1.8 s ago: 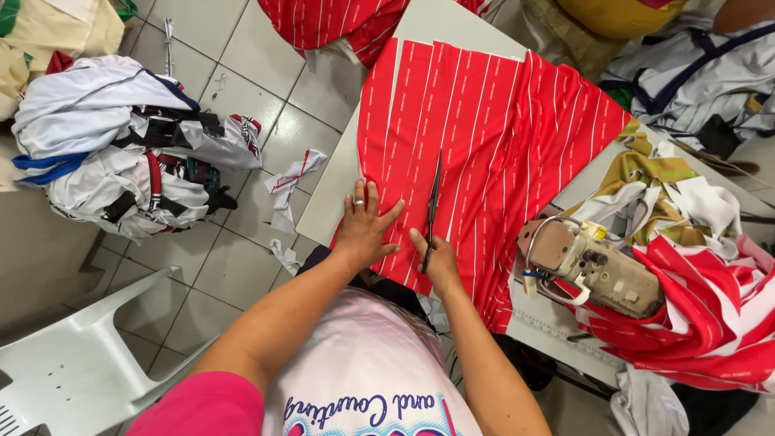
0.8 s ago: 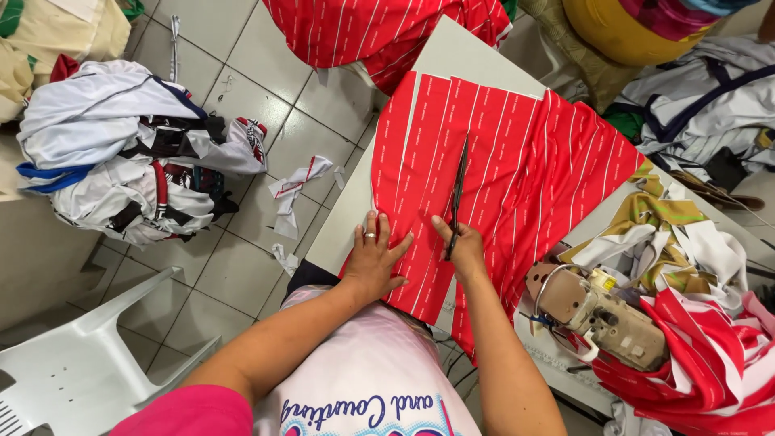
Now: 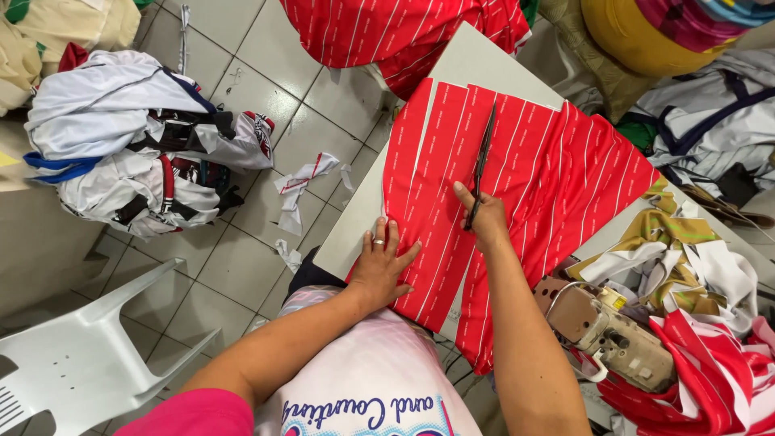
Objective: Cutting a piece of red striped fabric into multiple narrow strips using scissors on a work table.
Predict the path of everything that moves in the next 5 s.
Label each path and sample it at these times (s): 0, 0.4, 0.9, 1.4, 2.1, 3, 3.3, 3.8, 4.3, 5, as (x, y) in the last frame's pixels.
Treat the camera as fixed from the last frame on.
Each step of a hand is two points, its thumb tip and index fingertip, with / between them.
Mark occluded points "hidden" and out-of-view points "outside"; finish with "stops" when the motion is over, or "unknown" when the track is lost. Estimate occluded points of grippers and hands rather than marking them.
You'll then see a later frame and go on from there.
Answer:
large black scissors: (480, 168) (493, 149) (466, 331) (466, 291) (462, 288) (481, 245) (492, 222) (502, 196) (508, 179) (530, 174)
left hand: (410, 289)/(417, 244) (410, 289)/(417, 245) (436, 294)/(446, 245) (435, 297)/(445, 251) (434, 295)/(445, 249) (434, 292)/(446, 248) (435, 292)/(447, 248) (434, 292)/(447, 248) (434, 291)/(447, 248) (422, 282)/(437, 249)
right hand: (455, 184)/(465, 206) (478, 152)/(478, 182) (457, 355)/(463, 371) (446, 309)/(449, 327) (434, 307)/(445, 325) (455, 263)/(465, 282) (466, 237)/(475, 259) (473, 213)/(484, 234) (483, 193)/(493, 214) (513, 201)/(505, 225)

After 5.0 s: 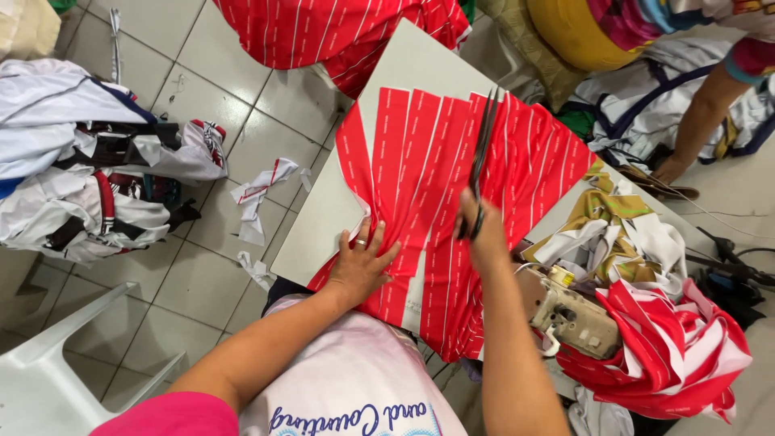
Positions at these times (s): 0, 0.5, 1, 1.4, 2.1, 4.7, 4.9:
large black scissors: (478, 163) outside outside outside (525, 428) hidden (539, 361)
bunch of red fabric strips: (394, 200) (354, 207) (512, 401) (706, 369) (676, 353) stops
left hand: (386, 279)/(398, 244) (384, 290)/(384, 292) (545, 426)/(545, 422) outside (410, 354)/(405, 327) outside outside
right hand: (464, 191)/(460, 215) (452, 417)/(476, 412) outside outside (492, 400)/(494, 399) unknown

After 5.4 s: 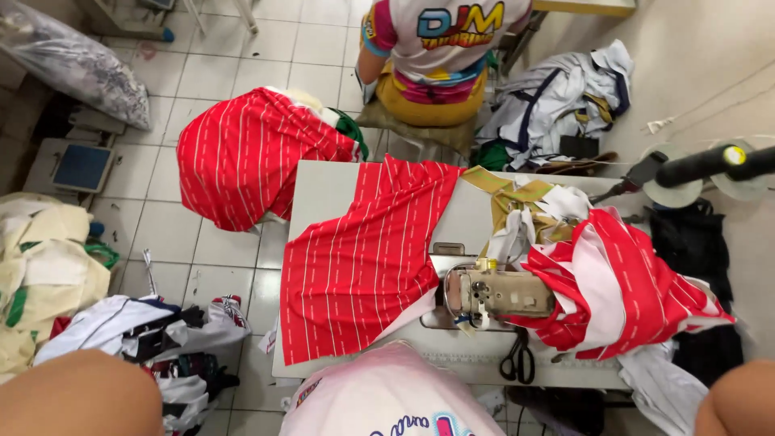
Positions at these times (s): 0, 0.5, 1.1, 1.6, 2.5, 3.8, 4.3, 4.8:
red striped fabric sheet: (363, 260) (363, 260) (359, 260) (329, 206) (360, 194) (387, 261) (381, 248) (381, 261)

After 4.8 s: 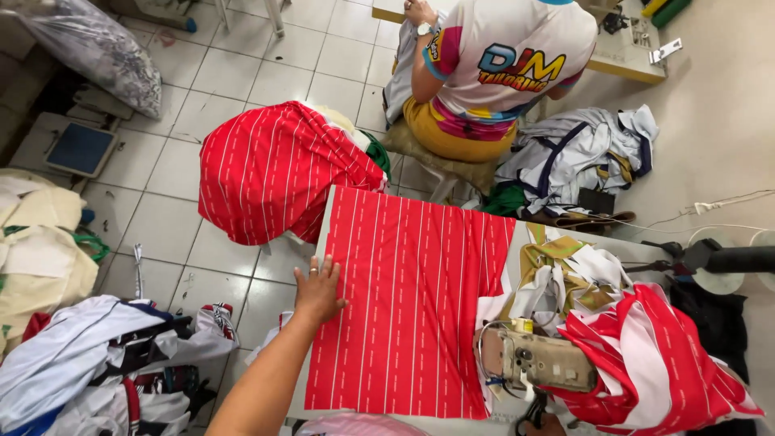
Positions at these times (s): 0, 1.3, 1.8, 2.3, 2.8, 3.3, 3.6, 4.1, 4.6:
large black scissors: (534, 412) hidden outside outside (307, 426) (309, 381) (305, 347) (306, 295) (323, 391)
left hand: (352, 303)/(336, 264) (277, 431)/(303, 392) outside/(310, 407) outside/(310, 409) outside/(307, 411) outside/(304, 411) (283, 435)/(306, 410) (284, 416)/(305, 407) (290, 415)/(309, 398)

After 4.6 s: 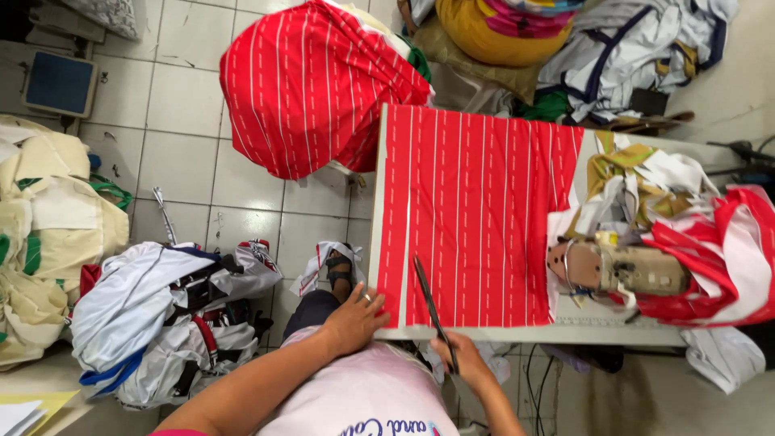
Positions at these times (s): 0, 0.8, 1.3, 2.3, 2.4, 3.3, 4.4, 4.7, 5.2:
large black scissors: (434, 312) (431, 362) (434, 334) (440, 254) (440, 254) (441, 213) (454, 362) (451, 339) (459, 311)
left hand: (375, 333)/(388, 317) (393, 360)/(410, 329) (392, 363)/(411, 331) (394, 348)/(411, 329) (394, 343)/(410, 329) (397, 334)/(409, 326) (425, 358)/(434, 326) (418, 360)/(435, 327) (417, 360)/(433, 327)
right hand: (431, 342)/(442, 353) (415, 389)/(434, 403) (415, 361)/(429, 375) (421, 276)/(442, 291) (420, 278)/(444, 290) (422, 234)/(434, 245) (439, 390)/(456, 402) (434, 365)/(445, 374) (439, 333)/(452, 349)

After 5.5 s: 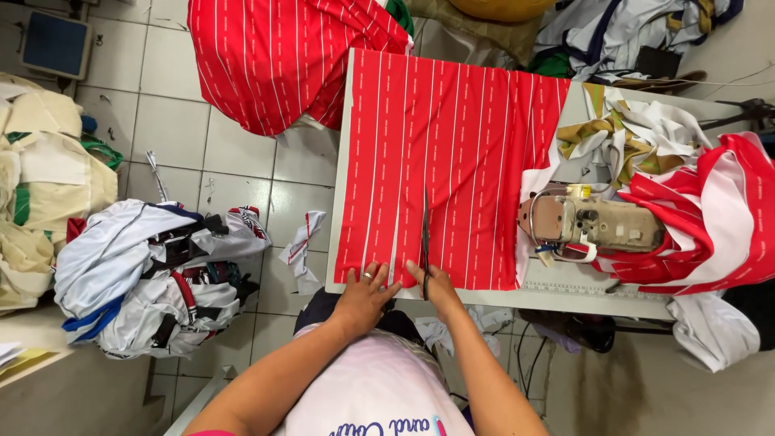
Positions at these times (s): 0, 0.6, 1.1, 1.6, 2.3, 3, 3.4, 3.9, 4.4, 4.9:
large black scissors: (425, 245) (428, 211) (429, 181) (434, 174) (456, 343) (442, 298) (445, 281) (447, 276) (449, 241) (454, 208)
left hand: (378, 313)/(398, 284) (375, 308)/(396, 285) (378, 293)/(396, 285) (376, 299)/(395, 285) (408, 315)/(421, 277) (403, 318)/(419, 282) (401, 318)/(420, 282) (399, 316)/(418, 283) (398, 313)/(418, 282) (396, 306)/(417, 282)
right hand: (405, 261)/(418, 282) (409, 231)/(422, 249) (413, 198)/(424, 215) (423, 183)/(427, 209) (454, 367)/(455, 384) (422, 318)/(433, 335) (425, 300)/(436, 319) (429, 295)/(439, 313) (429, 260)/(439, 279) (434, 223)/(443, 244)

